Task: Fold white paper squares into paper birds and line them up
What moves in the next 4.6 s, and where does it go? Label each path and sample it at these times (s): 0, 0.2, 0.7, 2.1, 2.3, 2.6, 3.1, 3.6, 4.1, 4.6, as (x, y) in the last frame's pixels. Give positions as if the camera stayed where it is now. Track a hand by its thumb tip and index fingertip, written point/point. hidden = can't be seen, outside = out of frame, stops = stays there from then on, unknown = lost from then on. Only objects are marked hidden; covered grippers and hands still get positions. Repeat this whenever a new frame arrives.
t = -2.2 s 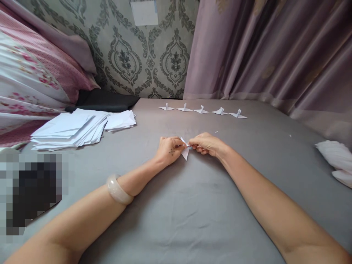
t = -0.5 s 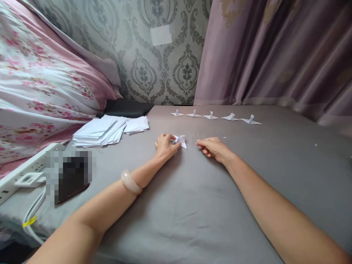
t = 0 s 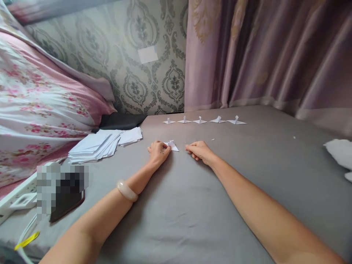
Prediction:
white paper bird: (172, 146) (171, 140) (198, 120) hidden (257, 132) (257, 132) (253, 128) stops
left hand: (168, 147)/(168, 149) (168, 142)/(167, 145) (197, 122)/(194, 124) unknown

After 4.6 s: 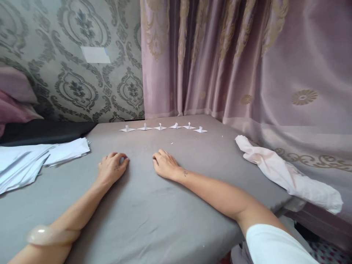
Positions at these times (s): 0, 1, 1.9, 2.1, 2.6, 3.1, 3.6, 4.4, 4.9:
white paper square: hidden hidden hidden (75, 146) (71, 147) (98, 130) (153, 167) (152, 167) (152, 162)
left hand: (128, 158)/(127, 158) (125, 159)/(126, 158) (93, 151)/(85, 143) (93, 151)/(75, 145) (87, 145)/(77, 146) (84, 128)/(90, 130) (147, 163)/(148, 160) (138, 164)/(146, 162) (136, 176)/(145, 170)
right hand: (155, 162)/(152, 161) (170, 140)/(175, 146) (218, 128)/(216, 127) (190, 139)/(189, 136) (186, 142)/(186, 140) (178, 143)/(179, 141) (159, 159)/(160, 149) (165, 167)/(157, 163) (162, 164)/(162, 167)

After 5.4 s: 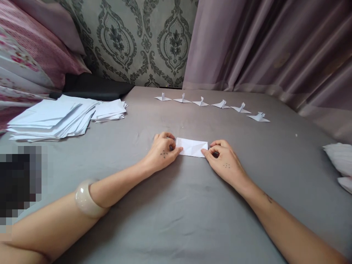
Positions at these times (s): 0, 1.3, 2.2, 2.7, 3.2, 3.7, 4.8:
left hand: (182, 148)/(174, 155) (191, 160)/(193, 154) (187, 146)/(187, 142) (186, 153)/(186, 155) (187, 149)/(182, 156) (186, 151)/(183, 150) (189, 161)/(189, 152)
right hand: (203, 150)/(207, 158) (212, 157)/(196, 152) (205, 159)/(197, 145) (200, 155)/(197, 158) (199, 151)/(201, 158) (199, 152)/(202, 153) (198, 153)/(193, 146)

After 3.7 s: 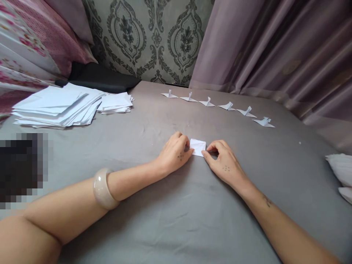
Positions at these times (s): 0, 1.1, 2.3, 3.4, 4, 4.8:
left hand: (191, 150)/(189, 148) (195, 160)/(194, 151) (195, 144)/(194, 137) (189, 148)/(185, 152) (189, 149)/(183, 152) (183, 150)/(182, 150)
right hand: (204, 152)/(207, 153) (203, 153)/(198, 146) (208, 146)/(207, 138) (200, 148)/(200, 153) (199, 148)/(202, 153) (202, 150)/(206, 152)

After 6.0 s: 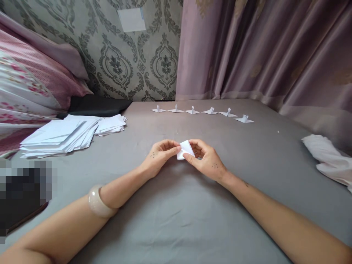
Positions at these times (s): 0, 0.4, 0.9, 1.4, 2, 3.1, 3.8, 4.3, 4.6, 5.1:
left hand: (182, 148)/(180, 148) (180, 146)/(182, 145) (179, 147)/(180, 145) (180, 147)/(182, 146) (180, 147)/(182, 147) (188, 153)/(185, 150) (174, 148)/(169, 139) (173, 156)/(179, 153) (171, 155)/(178, 150) (179, 155)/(184, 157)
right hand: (184, 155)/(186, 144) (181, 157)/(184, 145) (188, 151)/(186, 144) (189, 148)/(186, 143) (189, 150)/(184, 143) (190, 147)/(190, 149) (195, 145)/(197, 140) (199, 150)/(190, 145) (198, 152)/(190, 147) (196, 156)/(190, 150)

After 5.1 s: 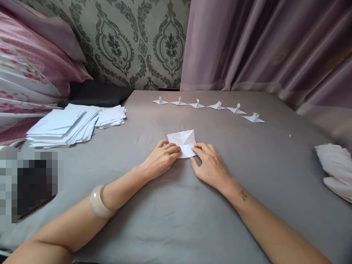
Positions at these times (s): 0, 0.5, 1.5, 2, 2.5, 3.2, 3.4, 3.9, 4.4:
white paper square: (183, 144) (179, 143) (181, 142) (181, 142) (180, 141) (180, 140) (179, 140) (190, 138) (190, 139)
left hand: (177, 156)/(183, 157) (171, 155)/(175, 156) (180, 149)/(178, 150) (181, 150)/(178, 150) (177, 148)/(173, 150) (172, 148)/(167, 151) (172, 149)/(169, 152) (177, 150)/(180, 146) (180, 151)/(179, 154)
right hand: (195, 158)/(189, 150) (191, 159)/(187, 153) (192, 154)/(192, 156) (196, 154)/(197, 153) (188, 158)/(181, 154) (182, 162)/(177, 151) (186, 158)/(182, 155) (193, 153)/(185, 152) (189, 151)/(188, 153)

